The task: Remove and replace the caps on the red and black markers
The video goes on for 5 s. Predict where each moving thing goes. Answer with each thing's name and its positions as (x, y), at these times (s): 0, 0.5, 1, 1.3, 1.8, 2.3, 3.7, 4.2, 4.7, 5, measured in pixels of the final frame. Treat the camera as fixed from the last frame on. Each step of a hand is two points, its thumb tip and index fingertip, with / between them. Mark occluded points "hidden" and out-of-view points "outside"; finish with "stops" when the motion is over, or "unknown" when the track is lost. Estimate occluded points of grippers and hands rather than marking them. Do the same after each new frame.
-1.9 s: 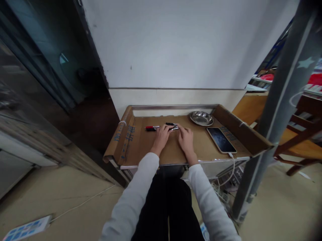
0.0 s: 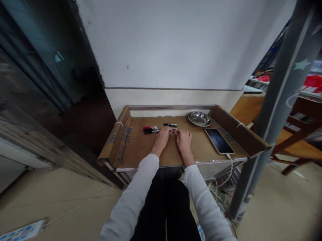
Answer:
black marker: (172, 131) (172, 129) (169, 132) (168, 133) (153, 133) (149, 132) stops
black marker: (170, 125) (170, 125) (170, 125) (170, 125) (170, 125) (170, 125) (173, 126) (168, 127) (167, 128) (158, 132)
left hand: (171, 132)/(173, 132) (170, 132)/(173, 127) (171, 135)/(171, 133) (171, 134)/(172, 132) (157, 133)/(157, 132) (165, 129)/(165, 127) (172, 128)/(172, 127) (165, 130)/(167, 127) (167, 130)/(169, 127) (159, 133)/(159, 132)
right hand: (177, 133)/(176, 133) (177, 133)/(175, 131) (179, 133)/(175, 131) (176, 134)/(171, 129) (179, 132)/(176, 127) (178, 131)/(177, 128) (177, 128)/(174, 128) (176, 128)/(174, 128) (171, 135)/(172, 123) (175, 135)/(177, 124)

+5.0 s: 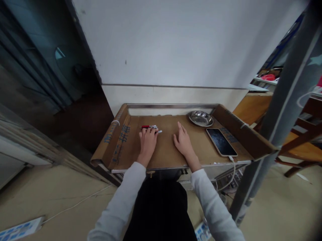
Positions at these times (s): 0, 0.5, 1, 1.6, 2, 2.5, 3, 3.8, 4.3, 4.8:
black marker: (145, 133) (145, 133) (145, 133) (145, 133) (145, 133) (145, 133) (145, 133) (145, 133) (150, 131) (164, 123)
black marker: (156, 132) (148, 136) (148, 136) (154, 134) (166, 123) (165, 121) (168, 124) (168, 126) (169, 126) hidden
left hand: (158, 133)/(158, 132) (161, 137)/(164, 136) (162, 138)/(165, 138) (154, 137)/(153, 135) (165, 122)/(164, 116) (159, 116)/(158, 114) (164, 125)/(164, 123) (165, 129)/(165, 127) (151, 133)/(148, 131) (165, 126)/(167, 124)
right hand: (175, 136)/(178, 123) (176, 137)/(175, 132) (176, 137)/(175, 132) (176, 133)/(174, 132) (169, 124)/(167, 124) (171, 123)/(168, 122) (171, 123)/(171, 121) (172, 129)/(170, 129) (175, 125)/(172, 124) (170, 123)/(167, 124)

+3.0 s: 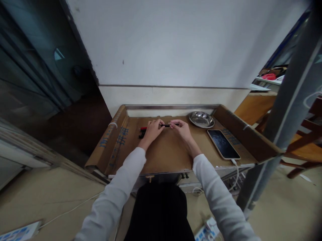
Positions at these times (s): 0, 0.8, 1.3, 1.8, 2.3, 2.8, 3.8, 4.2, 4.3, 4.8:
black marker: (141, 137) (141, 137) (148, 135) (162, 127) (170, 124) (171, 125) (165, 129) stops
left hand: (163, 126)/(164, 125) (165, 131)/(164, 129) (150, 135)/(147, 133) (165, 128)/(166, 126) (171, 123)/(171, 119) (168, 123)/(170, 115) (164, 132)/(165, 131) (167, 133)/(167, 131) (166, 132)/(167, 131) (151, 132)/(150, 130)
right hand: (170, 124)/(171, 122) (172, 130)/(169, 131) (175, 126)/(172, 125) (169, 125)/(166, 125) (172, 125)/(171, 123) (172, 125)/(170, 124) (169, 134)/(165, 127) (173, 133)/(171, 131) (174, 132)/(172, 131) (177, 130)/(174, 129)

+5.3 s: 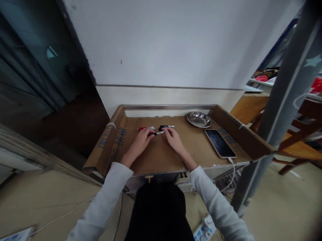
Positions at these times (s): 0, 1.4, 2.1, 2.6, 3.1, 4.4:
black marker: (146, 132) (146, 132) (146, 132) (146, 132) (146, 132) (159, 129)
black marker: (156, 133) (166, 133) (167, 132) (167, 134) (167, 132) hidden
left hand: (154, 135)/(155, 133) (164, 134)/(165, 133) (186, 145)/(185, 142) (167, 137)/(167, 137) (163, 133)/(163, 133) (155, 127)/(153, 123)
right hand: (165, 130)/(162, 129) (172, 132)/(172, 130) (184, 122)/(182, 121) (170, 137)/(168, 133) (172, 133)/(172, 132) (174, 134)/(171, 131)

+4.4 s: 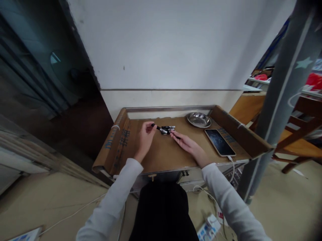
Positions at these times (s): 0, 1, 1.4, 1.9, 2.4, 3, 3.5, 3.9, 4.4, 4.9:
red marker: (148, 129) (148, 129) (148, 129) (148, 129) (158, 132) (168, 131) (164, 139) (169, 137) stops
black marker: (161, 130) (170, 136) stops
left hand: (156, 128)/(154, 124) (168, 137)/(169, 137) (163, 136)/(164, 135) (163, 131)/(164, 131) (158, 134)/(159, 133) (169, 130)/(169, 125) (160, 135)/(158, 134) (165, 139)/(166, 138) (168, 141)/(168, 140) (150, 134)/(149, 131)
right hand: (175, 134)/(172, 131) (172, 138)/(172, 137) (173, 137)/(173, 136) (174, 135)/(174, 134) (172, 130)/(169, 130) (168, 133)/(166, 133) (174, 134)/(173, 130) (170, 140)/(168, 136) (174, 140)/(173, 138) (183, 136)/(183, 132)

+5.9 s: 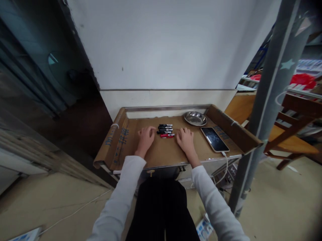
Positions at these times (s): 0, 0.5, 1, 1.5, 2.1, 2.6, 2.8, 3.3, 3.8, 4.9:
red marker: (168, 136) (167, 137) (168, 135) (169, 134) (168, 136) (168, 140) (165, 135) (150, 127) (144, 128) (144, 128)
left hand: (154, 133)/(156, 131) (164, 139)/(164, 138) (166, 138)/(165, 138) (166, 136)/(167, 135) (167, 137)/(169, 136) (171, 141)/(169, 138) (169, 137)/(167, 136) (154, 128)/(154, 128) (163, 135)/(165, 134) (166, 135)/(167, 135)
right hand: (178, 135)/(177, 132) (172, 139)/(172, 138) (174, 135)/(172, 134) (173, 136)/(171, 134) (172, 137)/(169, 135) (178, 133)/(177, 133) (176, 134)/(174, 133) (171, 134)/(166, 128) (172, 136)/(171, 135) (170, 135)/(169, 134)

